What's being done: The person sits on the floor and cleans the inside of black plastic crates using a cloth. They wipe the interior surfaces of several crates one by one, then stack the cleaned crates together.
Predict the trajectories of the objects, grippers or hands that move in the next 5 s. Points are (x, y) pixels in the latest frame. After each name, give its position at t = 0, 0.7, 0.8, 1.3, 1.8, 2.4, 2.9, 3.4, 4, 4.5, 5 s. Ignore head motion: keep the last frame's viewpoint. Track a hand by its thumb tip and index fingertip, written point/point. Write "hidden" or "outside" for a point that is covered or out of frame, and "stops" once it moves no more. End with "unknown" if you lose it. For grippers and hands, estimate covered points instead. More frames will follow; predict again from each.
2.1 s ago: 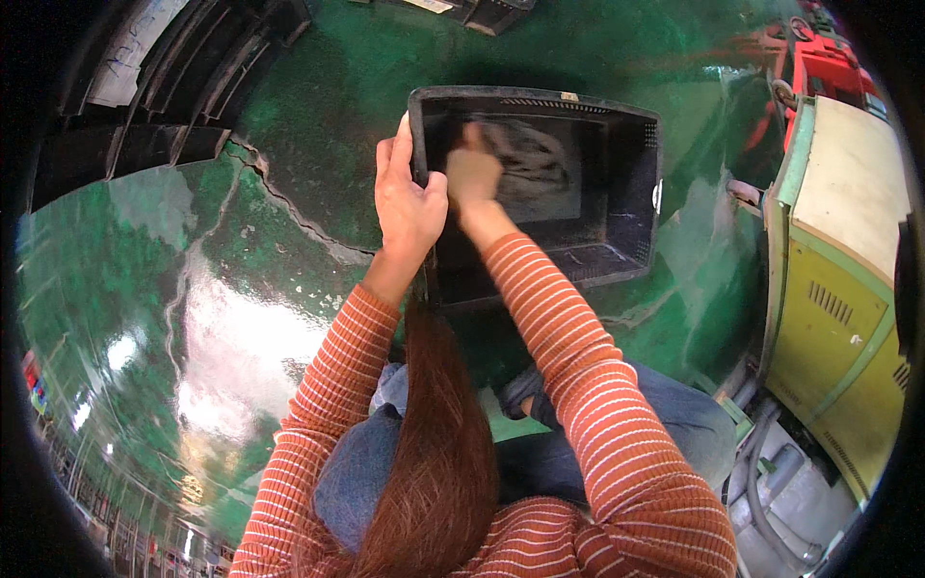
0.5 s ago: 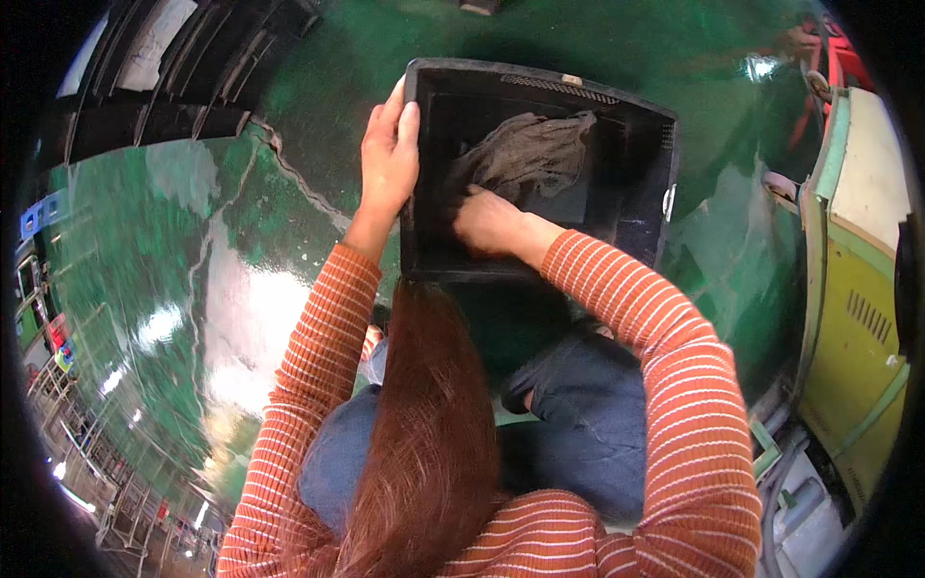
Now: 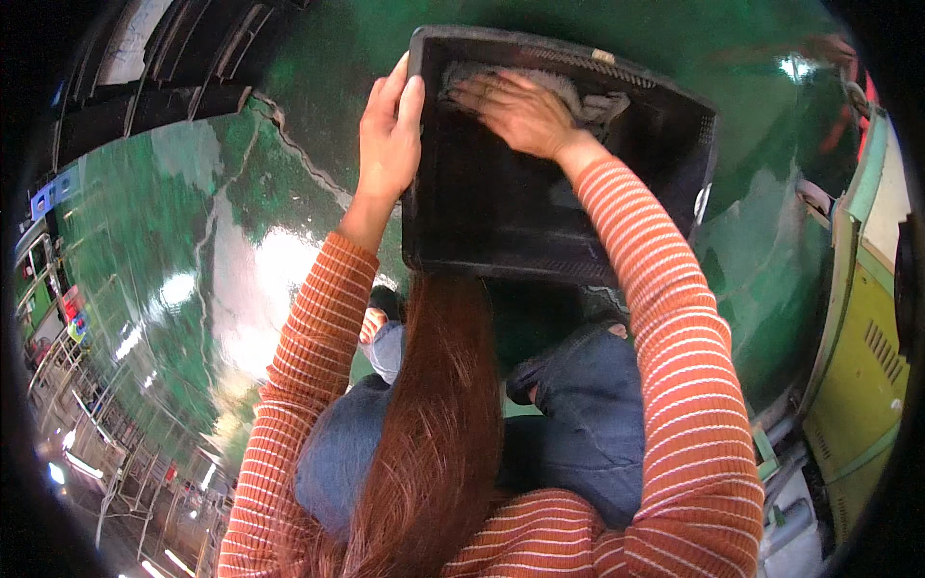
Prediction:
black plastic crate: (552, 162) (554, 159) (556, 161) (561, 159) (560, 157) (567, 153) (564, 150) (565, 145) stops
gray cleaning cloth: (542, 95) (547, 140) (548, 139) (625, 159) (521, 145) (525, 132) (538, 189) (561, 90) (543, 101) (546, 99) (552, 94)
left hand: (416, 83)/(412, 53) (427, 73)/(417, 45) (427, 75)/(417, 48) (425, 76)/(418, 46) (403, 113)/(400, 83) (416, 101)/(410, 73) stops
right hand: (483, 120)/(454, 97) (480, 221)/(461, 219) (490, 213)/(467, 213) (614, 226)/(608, 221) (431, 177)/(432, 166) (457, 124)/(463, 120) (529, 178)/(531, 172) (486, 97)/(479, 82) (485, 168)/(484, 160) (482, 138)/(484, 130) (481, 99)/(481, 87)

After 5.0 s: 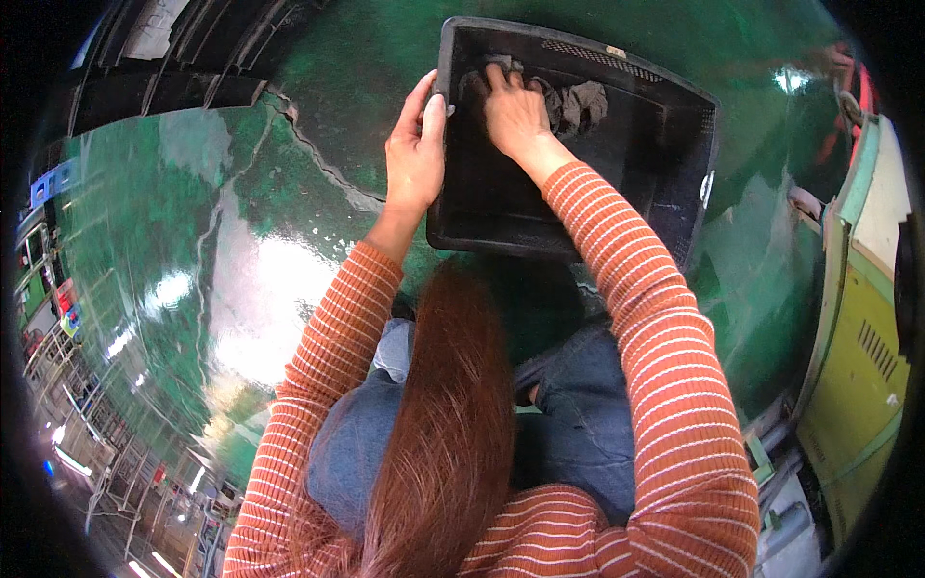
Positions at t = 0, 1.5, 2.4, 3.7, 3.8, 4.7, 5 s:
gray cleaning cloth: (556, 101) hidden (553, 177) hidden hidden hidden (549, 198)
left hand: (438, 100)/(432, 74) (470, 87)/(452, 62) (435, 113)/(384, 105) (394, 120)/(392, 104) (393, 112)/(392, 97) (389, 119)/(398, 92) (382, 119)/(389, 102)
right hand: (488, 104)/(488, 93) (530, 72)/(530, 61) (524, 124)/(519, 111) (449, 129)/(436, 117) (448, 122)/(435, 116) (444, 125)/(435, 114) (521, 239)/(516, 231)

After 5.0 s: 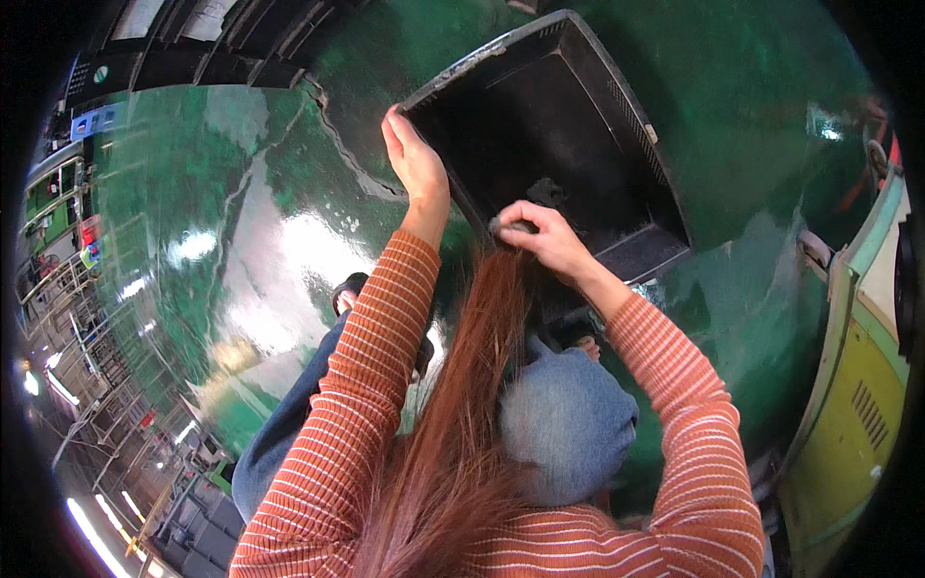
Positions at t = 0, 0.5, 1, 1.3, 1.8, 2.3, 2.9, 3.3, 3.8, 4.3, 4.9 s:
black plastic crate: (549, 159) (559, 125) (577, 121) (581, 123) (583, 114) (587, 115) (610, 197) (611, 200) (613, 196) (600, 179) (605, 179)
gray cleaning cloth: (532, 202) (529, 144) (550, 119) (581, 188) (555, 109) (537, 150) (621, 144) (588, 164) (576, 168) (618, 207) (607, 173)
left hand: (390, 115)/(402, 102) (394, 27)/(394, 24) (484, 107)/(468, 81) (485, 105)/(473, 80) (484, 38)/(505, 33) (495, 70)/(494, 44) (530, 87)/(538, 72) (447, 126)/(494, 121) (438, 128)/(485, 117) (432, 39)/(453, 38) (477, 97)/(480, 79)
right hand: (500, 236)/(497, 228) (536, 122)/(534, 111) (509, 93)/(502, 86) (529, 197)/(525, 190) (595, 73)/(580, 55) (482, 136)/(483, 143) (625, 174)/(629, 136) (514, 187)/(514, 175) (500, 174)/(496, 160) (639, 191)/(641, 180) (520, 159)/(510, 141)

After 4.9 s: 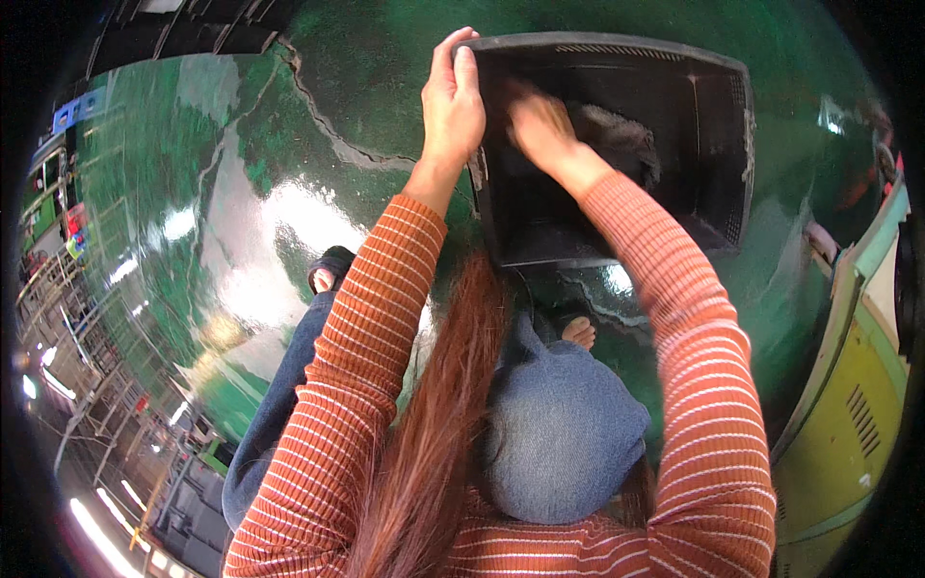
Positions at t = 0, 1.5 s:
gray cleaning cloth: (610, 142) (613, 163)
left hand: (465, 50)/(468, 31) (486, 72)/(472, 34)
right hand: (512, 122)/(501, 102) (552, 218)/(530, 213)

